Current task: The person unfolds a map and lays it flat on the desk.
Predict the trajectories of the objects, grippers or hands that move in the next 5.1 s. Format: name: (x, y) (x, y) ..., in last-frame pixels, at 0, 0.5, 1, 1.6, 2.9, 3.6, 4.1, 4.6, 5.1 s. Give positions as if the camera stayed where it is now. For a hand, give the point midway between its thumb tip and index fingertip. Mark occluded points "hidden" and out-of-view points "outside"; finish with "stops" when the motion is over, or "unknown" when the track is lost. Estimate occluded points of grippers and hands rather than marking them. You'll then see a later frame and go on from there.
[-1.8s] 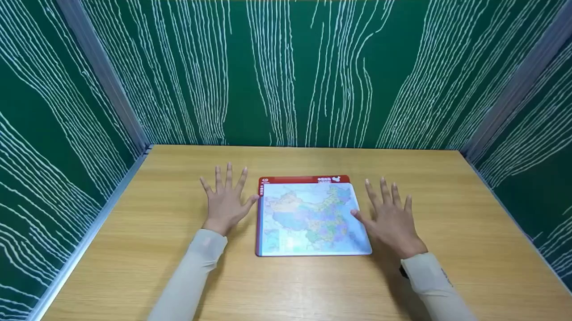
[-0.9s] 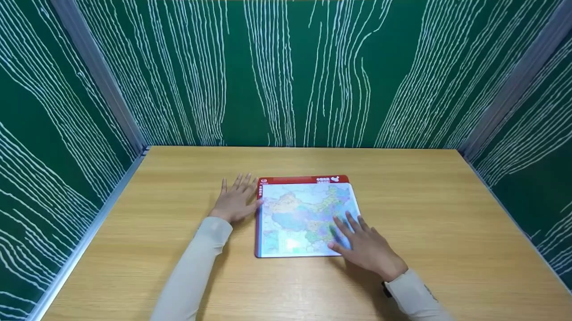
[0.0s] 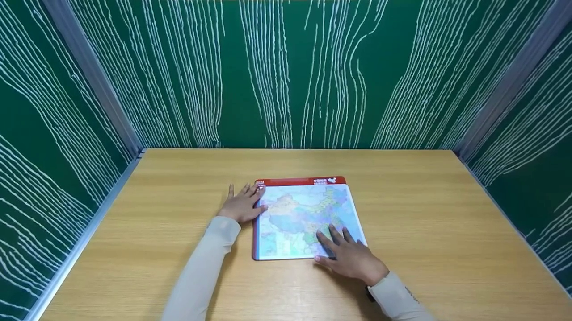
right hand: (327, 242) (327, 246) (329, 245) (332, 243) (340, 236) unknown

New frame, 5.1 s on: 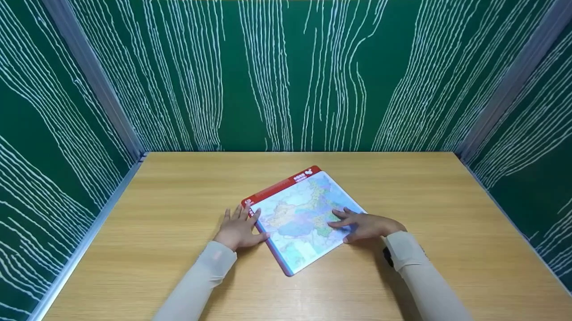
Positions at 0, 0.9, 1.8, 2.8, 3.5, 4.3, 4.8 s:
left hand: (276, 222) (275, 212) (279, 203) unknown
right hand: (347, 231) (347, 217) (326, 240) (309, 250) (310, 250) (316, 247) (321, 247)

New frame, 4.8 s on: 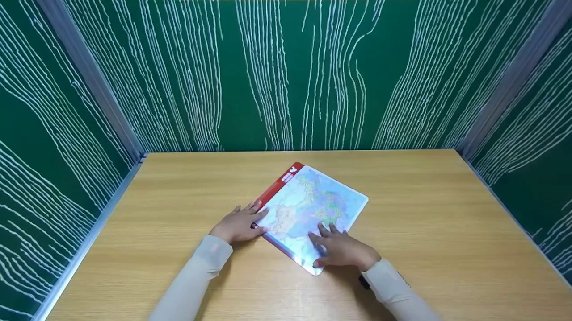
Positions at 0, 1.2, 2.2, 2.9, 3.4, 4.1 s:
left hand: (280, 218) (283, 224) (284, 227) (284, 227) (285, 215) (282, 205)
right hand: (322, 247) (330, 241) (334, 235) (333, 236) (326, 225) (318, 237)

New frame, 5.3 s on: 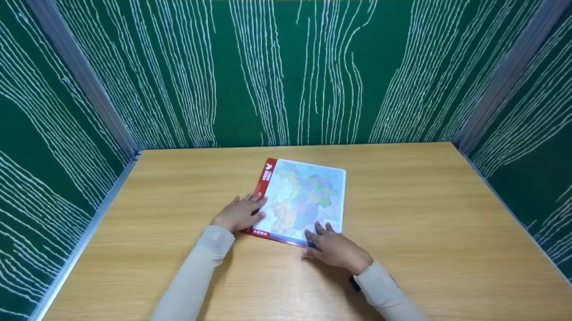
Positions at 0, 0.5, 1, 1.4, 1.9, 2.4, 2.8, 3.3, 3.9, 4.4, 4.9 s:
right hand: (315, 239) (317, 235) (319, 235) (320, 232) (323, 229) stops

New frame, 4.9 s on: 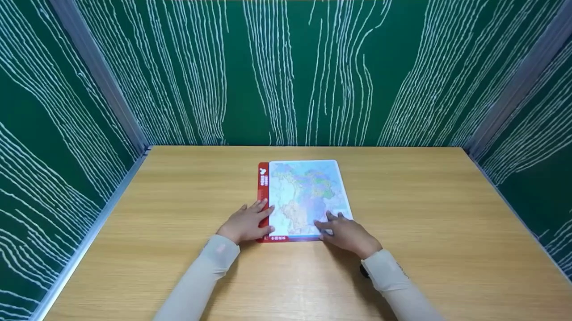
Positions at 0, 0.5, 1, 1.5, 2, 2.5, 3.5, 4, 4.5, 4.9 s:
left hand: (286, 216) (287, 215) (282, 200) (268, 185) (261, 187) (261, 187) (268, 190) (272, 195) stops
right hand: (328, 227) (331, 225) (344, 200) (363, 190) (364, 191) (365, 192) (360, 193) (355, 196) (354, 201) (355, 202)

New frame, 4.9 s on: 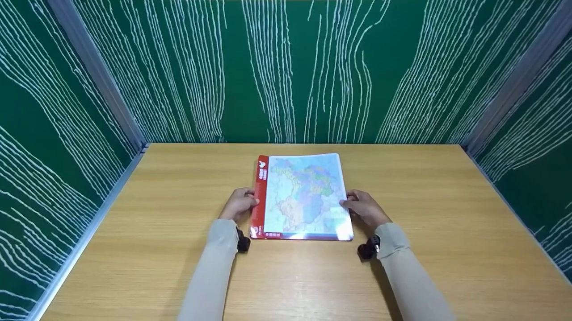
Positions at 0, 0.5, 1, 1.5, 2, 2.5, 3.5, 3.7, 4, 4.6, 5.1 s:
left hand: (270, 196) (269, 196) (267, 197) (267, 198) (263, 200) (262, 200) (259, 201) (259, 201) (259, 201) (255, 202) (253, 203)
right hand: (353, 199) (353, 198) (354, 198) (354, 198) (354, 198) (356, 200) (363, 199) (363, 200) (364, 199) (366, 201) (369, 200)

